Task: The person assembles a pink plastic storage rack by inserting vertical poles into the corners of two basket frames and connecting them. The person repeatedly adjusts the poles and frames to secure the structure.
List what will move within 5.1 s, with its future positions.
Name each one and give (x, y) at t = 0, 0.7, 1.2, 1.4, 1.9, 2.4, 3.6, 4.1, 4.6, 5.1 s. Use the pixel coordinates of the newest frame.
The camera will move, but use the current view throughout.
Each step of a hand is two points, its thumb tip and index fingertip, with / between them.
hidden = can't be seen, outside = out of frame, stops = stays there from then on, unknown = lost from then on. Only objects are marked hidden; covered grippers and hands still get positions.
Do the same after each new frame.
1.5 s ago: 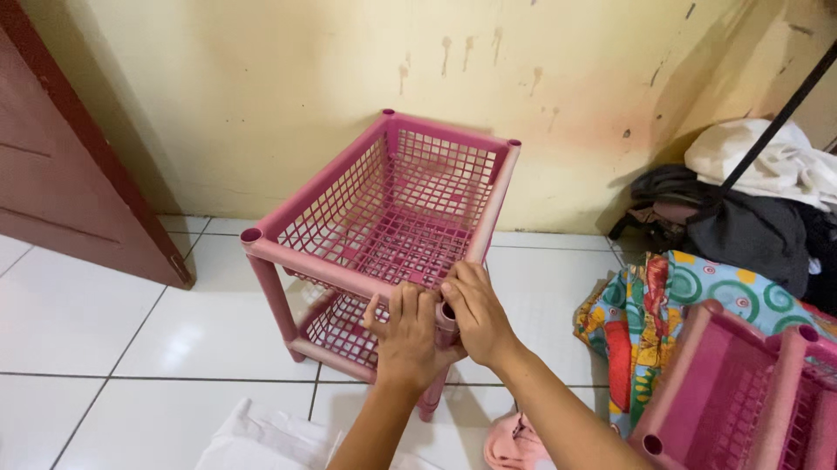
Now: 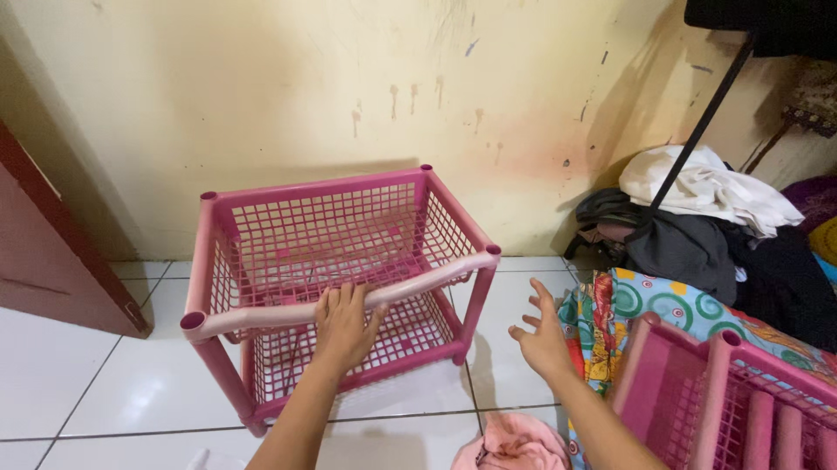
pink two-tier basket rack: (340, 281) (357, 286) (351, 284) (347, 283) (363, 277) (370, 274) (369, 287) (361, 278) (362, 266) (362, 265)
pink plastic pole: (758, 431) (758, 431) (758, 431) (758, 431) (758, 431) (758, 431) (700, 248) (561, 190) (546, 188) (534, 188)
left hand: (384, 306)/(371, 285) (365, 313)/(352, 309) (403, 318)/(401, 301) (468, 329)/(450, 301) (467, 321)/(439, 320) (482, 309)/(448, 308) (428, 324)/(420, 303) (438, 303)/(429, 285) (443, 301)/(431, 280) (442, 288)/(430, 273)
right hand: (510, 332)/(533, 280) (521, 326)/(515, 298) (505, 310)/(500, 303) (505, 312)/(499, 301) (722, 358)/(725, 347) outside/(760, 461) (684, 270)/(677, 261) (550, 198)/(557, 218) (525, 199)/(535, 219) (515, 205)/(527, 222)

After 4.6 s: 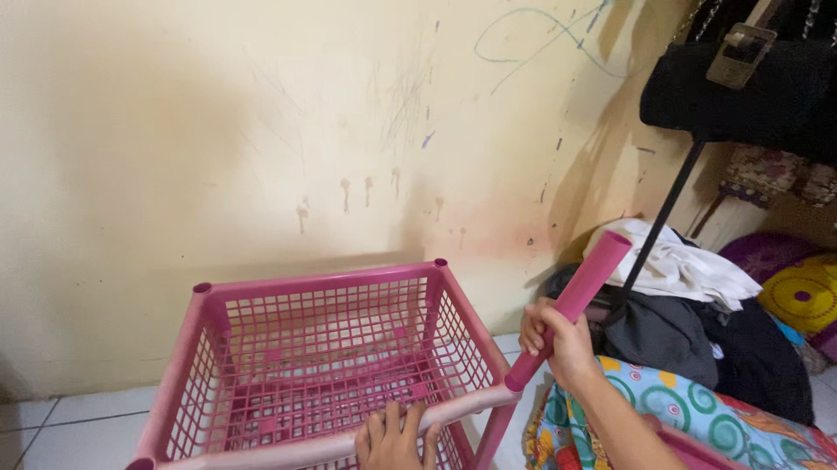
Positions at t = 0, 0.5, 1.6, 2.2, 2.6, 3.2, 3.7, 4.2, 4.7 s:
pink two-tier basket rack: (333, 385) (336, 391) (324, 374) (321, 401) (304, 418) (439, 405) (439, 405) (439, 405) (335, 396)
pink plastic pole: (566, 311) (550, 308) (549, 296) (520, 301) (520, 301) (520, 301) (520, 301) (520, 301) (483, 345)
pink plastic pole: outside outside outside outside outside outside outside outside (727, 298)
left hand: (438, 427)/(420, 398) (440, 417)/(422, 396) (517, 394)/(492, 384) (505, 401)/(477, 386) (497, 399)/(464, 361) outside outside (569, 384)/(501, 344) (522, 435)/(484, 410)
right hand: (530, 307)/(543, 329) (517, 313)/(534, 333) (517, 294)/(517, 315) (550, 328)/(563, 303) outside outside outside outside (703, 261)/(675, 257)

